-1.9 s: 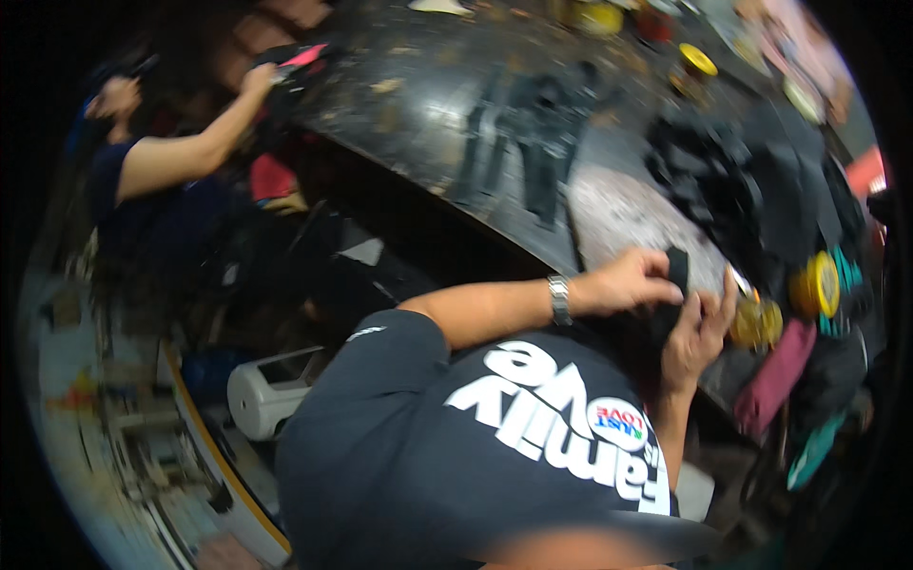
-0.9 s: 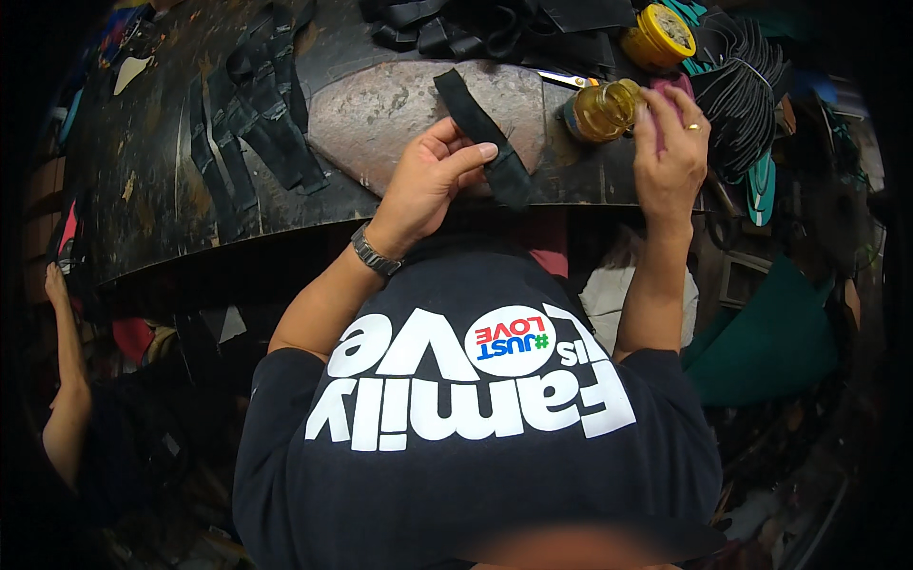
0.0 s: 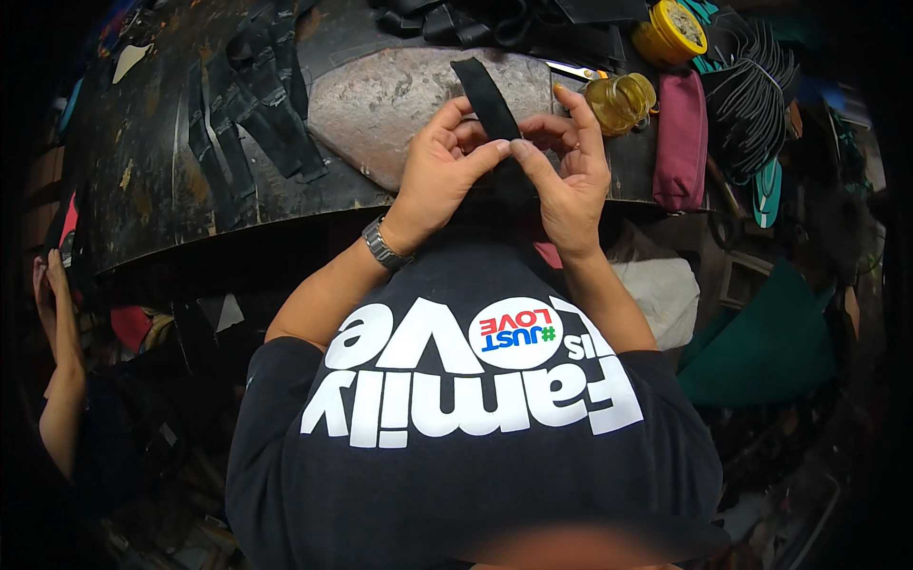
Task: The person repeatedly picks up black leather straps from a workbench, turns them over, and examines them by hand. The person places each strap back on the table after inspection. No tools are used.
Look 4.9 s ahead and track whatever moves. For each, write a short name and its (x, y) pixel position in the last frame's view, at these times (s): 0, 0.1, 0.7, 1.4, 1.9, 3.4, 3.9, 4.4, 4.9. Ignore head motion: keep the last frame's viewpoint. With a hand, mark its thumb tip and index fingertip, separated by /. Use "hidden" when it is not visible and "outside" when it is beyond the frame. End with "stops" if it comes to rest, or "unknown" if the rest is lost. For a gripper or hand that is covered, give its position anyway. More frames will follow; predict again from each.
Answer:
black leather strap: (501, 128) (495, 122) (480, 124) (486, 125) (474, 125) (457, 122) (453, 120) (451, 121) (459, 124)
left hand: (503, 146)/(496, 102) (503, 148)/(493, 102) (480, 128)/(465, 86) (467, 122)/(461, 91) (448, 107)/(453, 77) (481, 146)/(466, 94) (481, 149)/(465, 96) (469, 141)/(464, 98) (475, 143)/(469, 113)
right hand: (518, 147)/(547, 95) (519, 143)/(550, 90) (524, 140)/(541, 105) (505, 141)/(498, 119) (520, 165)/(533, 99) (515, 164)/(527, 124) (499, 159)/(502, 131) (506, 154)/(493, 138) (532, 145)/(522, 136)

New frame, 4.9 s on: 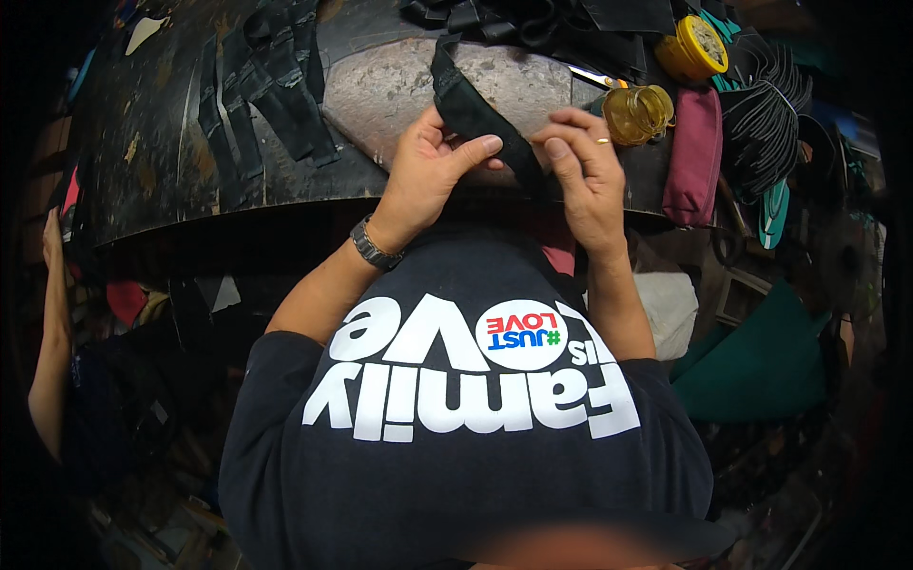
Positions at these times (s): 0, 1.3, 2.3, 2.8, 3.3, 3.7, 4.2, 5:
black leather strap: (478, 120) (479, 117) (475, 95) (480, 101) (280, 53) hidden hidden hidden
left hand: (493, 141)/(489, 110) (495, 143)/(493, 118) (486, 127)/(488, 104) (482, 134)/(482, 101) (269, 42)/(242, 15) (386, 30)/(388, 12) (443, 3)/outside (489, 109)/(492, 94)
right hand: (550, 148)/(540, 138) (526, 149)/(529, 141) (521, 163)/(520, 136) (498, 202)/(491, 162) (531, 205)/(536, 156) (670, 113)/(655, 107) (665, 114)/(669, 101) (526, 124)/(571, 47)

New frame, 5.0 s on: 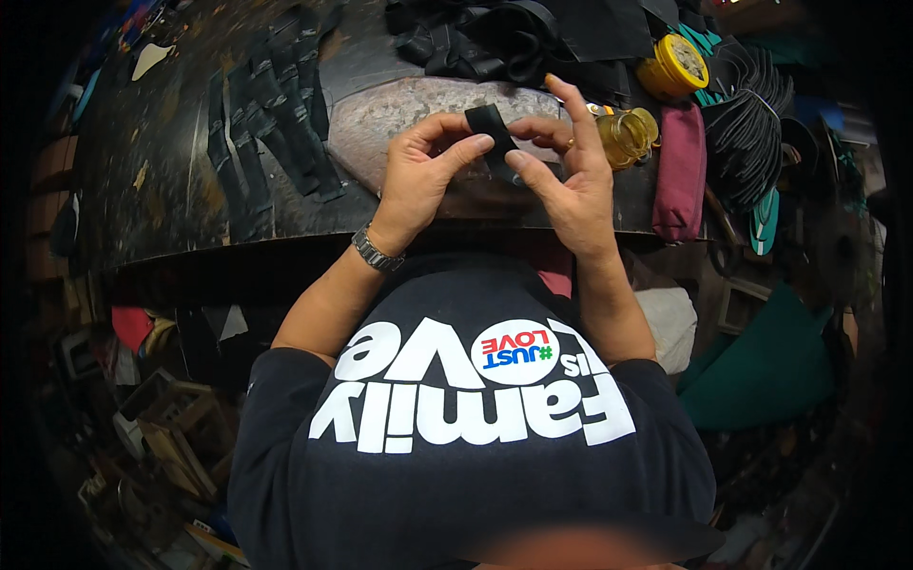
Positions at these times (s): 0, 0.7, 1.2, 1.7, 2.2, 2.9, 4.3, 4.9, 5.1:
black leather strap: (494, 138) (498, 167) (488, 158) (475, 156) (473, 151) (457, 144) (455, 149) (446, 149) (445, 149)
left hand: (482, 145)/(484, 129) (498, 159)/(498, 150) (496, 157)/(491, 127) (488, 154)/(484, 122) (476, 146)/(475, 119) (434, 115)/(448, 102) (488, 170)/(479, 122) (467, 155)/(469, 118) (466, 150)/(462, 109)
right hand: (516, 157)/(554, 81) (513, 158)/(541, 100) (527, 154)/(543, 113) (513, 165)/(515, 144) (515, 163)/(506, 146) (524, 181)/(526, 112) (511, 175)/(509, 153) (510, 188)/(487, 180) (539, 188)/(518, 166)

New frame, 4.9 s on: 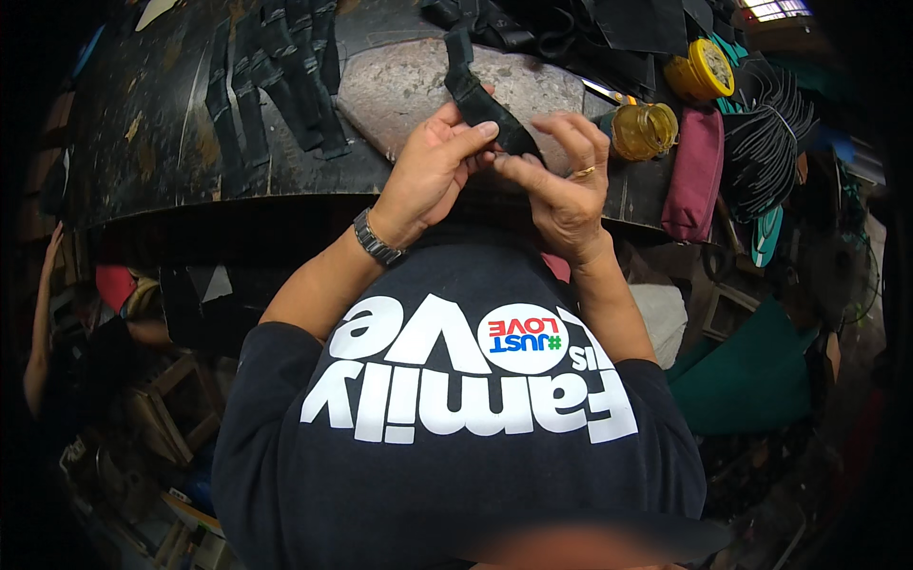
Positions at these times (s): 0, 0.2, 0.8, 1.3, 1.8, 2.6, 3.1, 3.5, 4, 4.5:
black leather strap: (482, 110) (484, 109) (403, 89) (321, 65) stops
black leather strap: hidden hidden hidden hidden hidden hidden outside (483, 83) (502, 94) (480, 109)
left hand: (487, 124)/(492, 88) (487, 119)/(486, 77) (428, 105)/(400, 37) (347, 21)/outside outside outside outside (485, 112)/(491, 84) (480, 111)/(486, 99) (478, 115)/(474, 96)
right hand: (528, 164)/(508, 152) (559, 167)/(543, 142) (536, 157)/(515, 129) (668, 149)/(653, 129) (666, 117)/(666, 115) (661, 180)/(663, 149) (599, 161)/(648, 109) (510, 130)/(563, 49) (524, 143)/(586, 65) (512, 137)/(560, 64)

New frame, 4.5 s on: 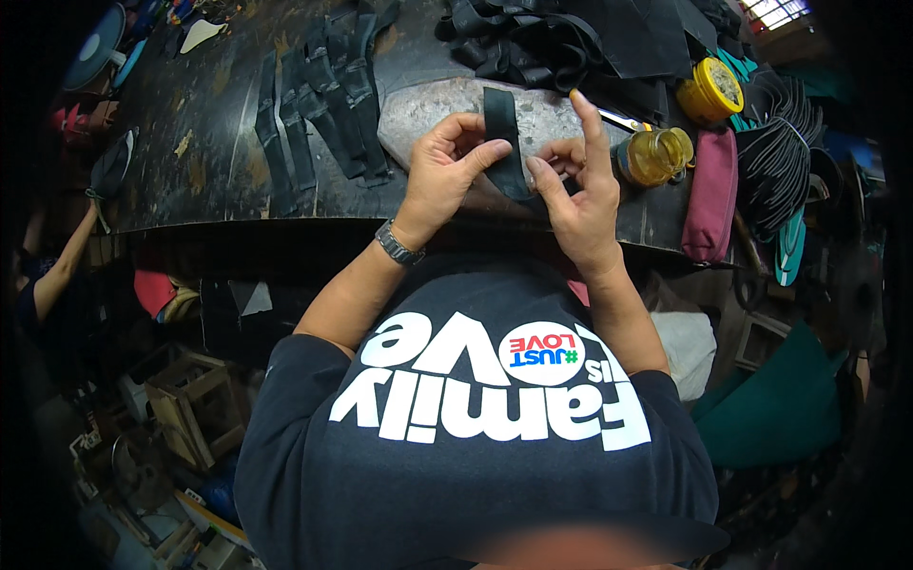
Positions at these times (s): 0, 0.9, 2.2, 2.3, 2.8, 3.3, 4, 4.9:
black leather strap: (504, 142) (512, 162) (494, 146) (493, 141) (484, 180) (501, 194) (500, 166) (492, 163)
left hand: (503, 148)/(499, 131) (508, 164)/(502, 144) (489, 154)/(490, 123) (489, 155)/(492, 127) (483, 186)/(489, 168) (481, 198)/(487, 190) (523, 188)/(524, 167) (517, 187)/(510, 143)
right hand: (533, 167)/(571, 97) (530, 159)/(560, 97) (529, 174)/(513, 158) (531, 191)/(515, 164) (541, 200)/(552, 123) (559, 196)/(582, 133) (543, 198)/(579, 129) (543, 195)/(541, 173)

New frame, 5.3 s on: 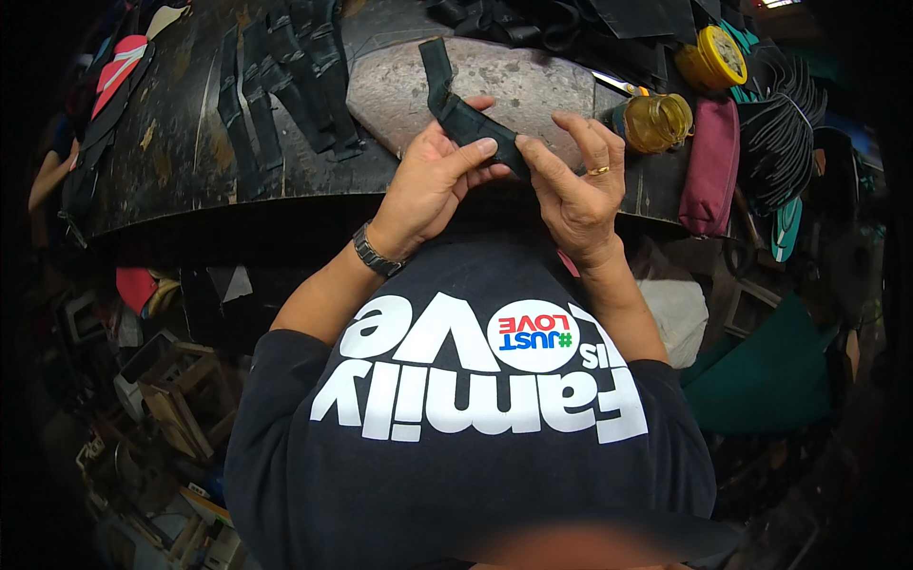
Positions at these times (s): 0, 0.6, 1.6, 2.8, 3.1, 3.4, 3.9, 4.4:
black leather strap: (472, 127) (426, 89) hidden hidden (351, 63) stops
black leather strap: hidden hidden hidden hidden (509, 30) (541, 109) (555, 138) (513, 106)
left hand: (488, 142)/(488, 101) (422, 86)/(390, 19) outside outside (491, 25)/(496, 22) (526, 108)/(534, 84) (514, 133)/(540, 116) (520, 118)/(509, 107)
right hand: (534, 163)/(523, 140) (568, 168)/(560, 132) (653, 104)/(657, 107) (542, 140)/(573, 66) (582, 136)/(666, 72) (551, 133)/(614, 47) (572, 156)/(598, 71) (532, 155)/(583, 70)

